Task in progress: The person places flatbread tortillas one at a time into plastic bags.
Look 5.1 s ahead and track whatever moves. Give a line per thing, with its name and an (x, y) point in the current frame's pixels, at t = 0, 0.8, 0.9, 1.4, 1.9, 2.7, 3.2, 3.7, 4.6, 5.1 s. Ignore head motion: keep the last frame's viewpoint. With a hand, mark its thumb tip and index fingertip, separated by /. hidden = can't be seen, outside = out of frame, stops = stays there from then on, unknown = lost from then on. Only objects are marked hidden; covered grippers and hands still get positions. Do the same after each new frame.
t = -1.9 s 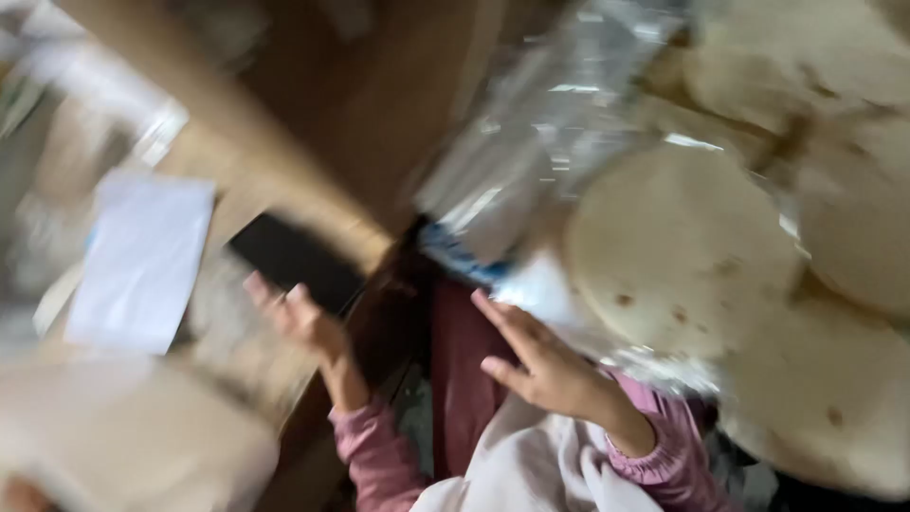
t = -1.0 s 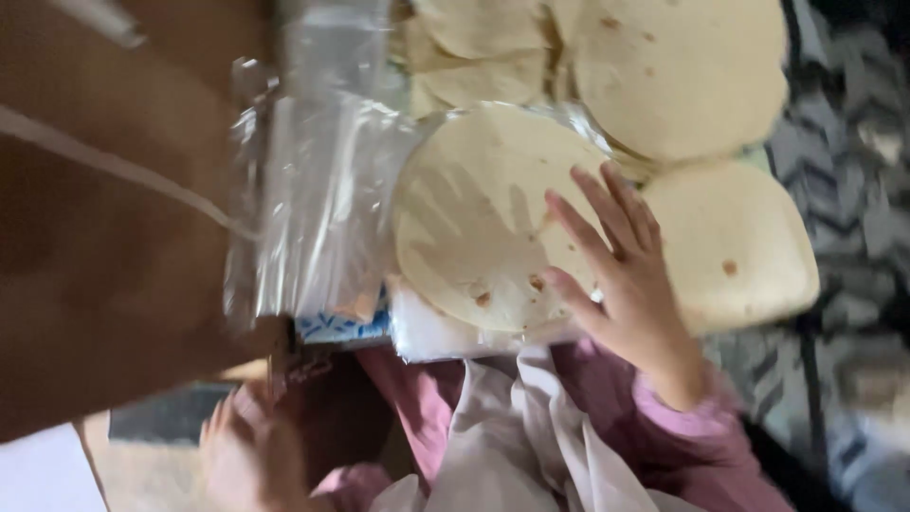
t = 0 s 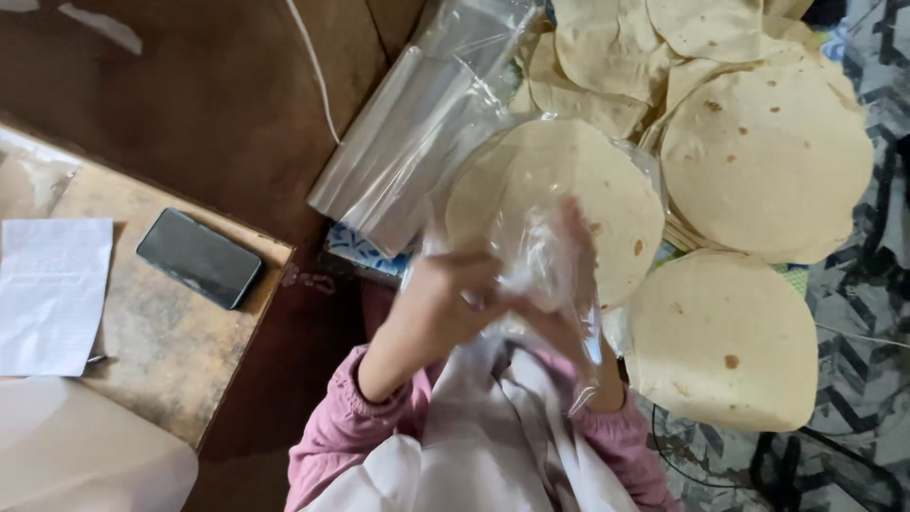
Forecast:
clear plastic sheet: (533, 270) (731, 258) (726, 262) (585, 172) (554, 211) (558, 216) (569, 222) (573, 228) (560, 216) (560, 216)
clear plastic sheet: hidden (322, 27) (331, 29) (368, 39) stops
left hand: (508, 293)/(489, 285) (353, 17)/outside (381, 68)/(392, 43) (476, 133)/(514, 62) (487, 170)/(474, 144) (463, 185)/(450, 169) (448, 190)/(441, 191) (443, 194)/(443, 197) (414, 192)/(411, 202) (413, 191)/(405, 207)
right hand: (515, 283)/(568, 213) (755, 255)/(740, 241) (766, 257)/(748, 236) (585, 214)/(528, 193) (648, 250)/(668, 231) (644, 278)/(647, 263) (653, 279)/(652, 264) (648, 307)/(652, 278) (848, 135)/(858, 128) (732, 326)/(770, 306)

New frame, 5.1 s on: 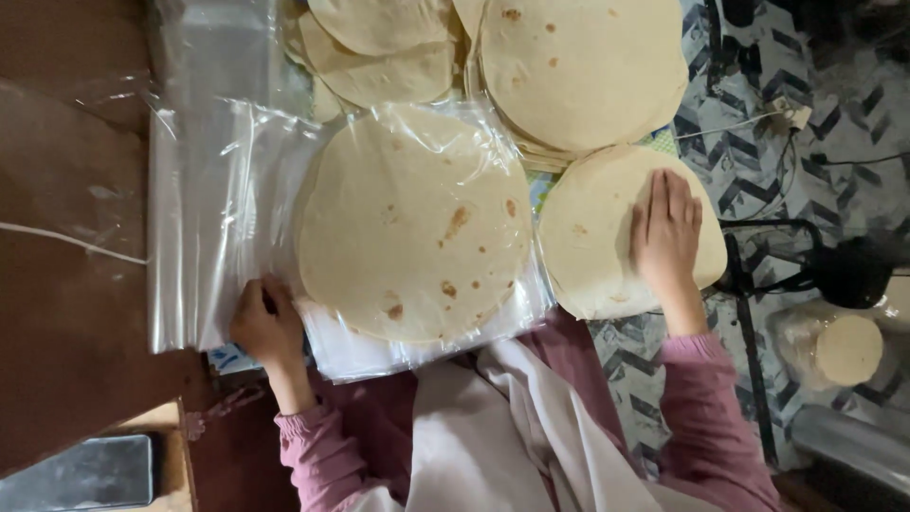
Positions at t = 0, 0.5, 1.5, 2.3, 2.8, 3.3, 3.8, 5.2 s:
tortilla with a round brown spot: (626, 232) (626, 232) (626, 232) (626, 238) (621, 241) (625, 242) (617, 246) (620, 338)
left hand: (268, 276)/(273, 294) (261, 277)/(267, 289) (266, 269)/(270, 281) (264, 271)/(267, 282) (260, 272)/(265, 281) (366, 364)/(358, 354) (652, 213)/(604, 173) (427, 285)/(513, 279)
right hand: (637, 210)/(659, 174) (642, 168)/(649, 153) (642, 156)/(644, 146) (628, 162)/(632, 148) (624, 183)/(628, 169) (613, 193)/(623, 162) (602, 238)/(614, 203) unknown

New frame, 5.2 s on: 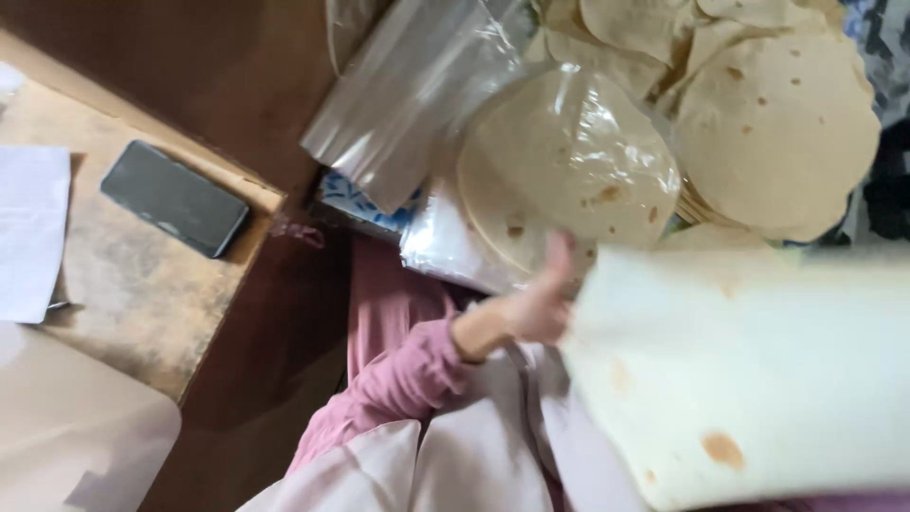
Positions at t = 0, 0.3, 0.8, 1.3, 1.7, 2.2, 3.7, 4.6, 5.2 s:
clear plastic sheet: (355, 28) (355, 28) (355, 28) (355, 28) (355, 28) (355, 28) (560, 203) (550, 184) (561, 182)
tortilla with a round brown spot: (739, 377) (564, 177) (560, 174) (557, 168) (564, 167) (563, 184) stops
left hand: (564, 251)/(630, 293) (492, 161)/(500, 139) (494, 150)/(468, 104) (489, 200)/(450, 134) (475, 195)/(443, 137) (512, 196)/(496, 144) (483, 129)/(481, 132) (474, 119)/(448, 129) (426, 154)/(432, 157)

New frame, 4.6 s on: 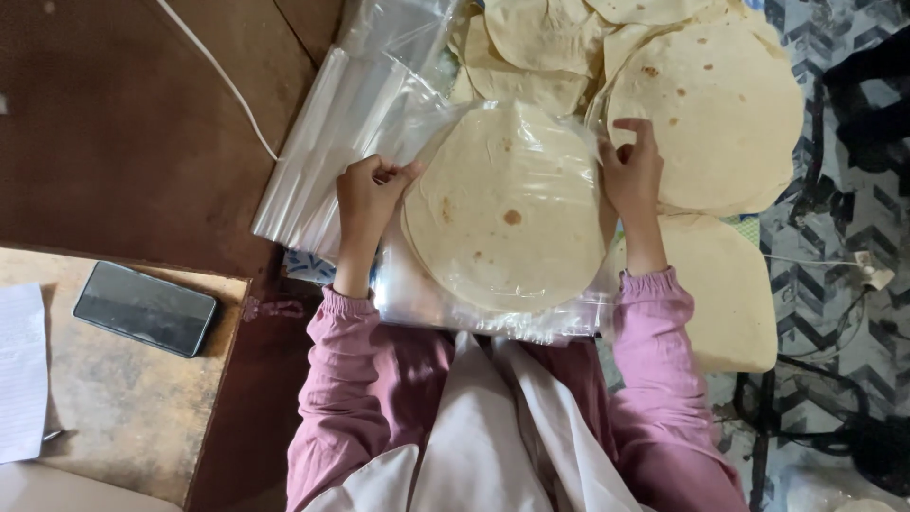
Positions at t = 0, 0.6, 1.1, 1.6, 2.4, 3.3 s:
clear plastic sheet: (500, 216) (509, 215) (528, 224) stops
plain pale tortilla: (697, 294) (697, 294) (694, 304) (700, 315) (700, 296) (685, 360)
left hand: (419, 165)/(397, 178) (380, 206)/(388, 206) (360, 247)/(368, 248) (344, 239)/(366, 251) (378, 298)/(390, 301) (509, 367)/(511, 364)
right hand: (602, 143)/(616, 127) (629, 203)/(649, 170) (747, 270)/(761, 260) (697, 328)/(695, 317) (660, 290)/(677, 271) (743, 409)/(708, 383)

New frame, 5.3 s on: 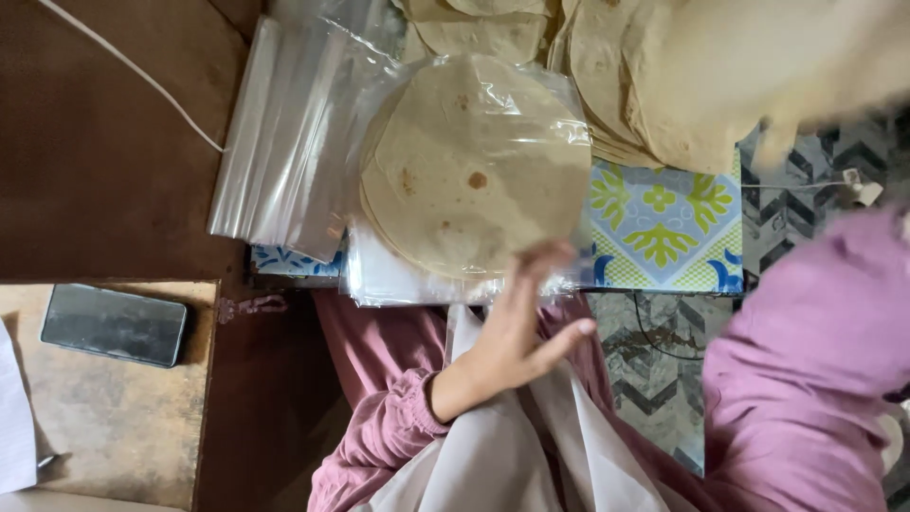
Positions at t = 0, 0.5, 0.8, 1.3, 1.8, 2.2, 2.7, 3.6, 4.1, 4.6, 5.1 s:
plain pale tortilla: hidden (554, 170) (494, 166) (479, 165) (470, 168) (468, 166) (448, 174) stops
left hand: (593, 327)/(570, 256) (396, 200)/(406, 193) (394, 163)/(385, 166) (398, 191)/(350, 148) (387, 197)/(332, 153) (407, 238)/(341, 168) (429, 190)/(398, 136) (405, 172)/(354, 131) (382, 172)/(352, 134) (323, 197)/(288, 169) (284, 191)/(253, 149)

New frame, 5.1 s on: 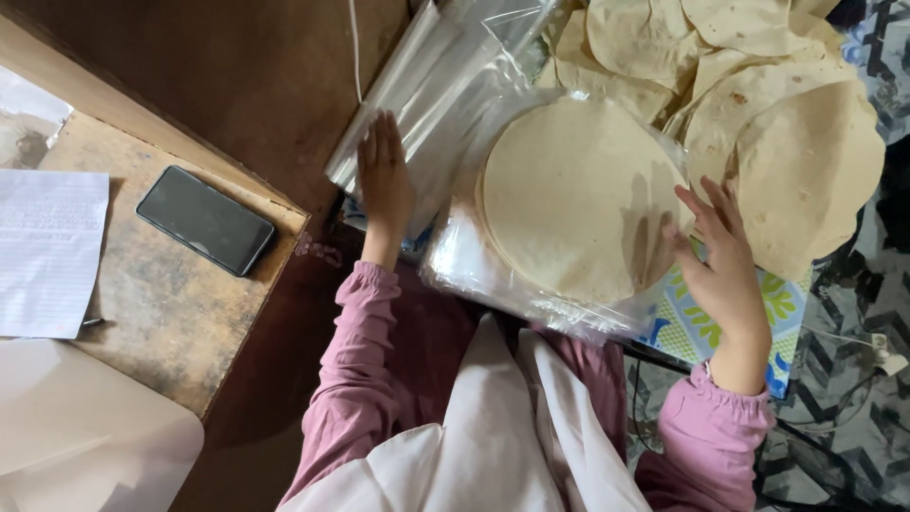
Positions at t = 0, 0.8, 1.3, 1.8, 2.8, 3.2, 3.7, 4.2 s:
clear plastic sheet: hidden (442, 105) (443, 113) (437, 110) (627, 127) (778, 153) (804, 225) (677, 206)
left hand: (394, 161)/(387, 114) (447, 183)/(441, 145) (439, 168)/(434, 167) (437, 127)/(409, 134) (401, 157)/(426, 135) (402, 40)/(399, 36) (413, 73)/(417, 79) (523, 179)/(596, 153)
right hand: (668, 232)/(679, 190) (654, 228)/(655, 191) (649, 229)/(648, 192) (460, 147)/(451, 79) (827, 50)/(800, 67) (866, 170)/(844, 186) (892, 238)/outside (768, 179)/(776, 90)

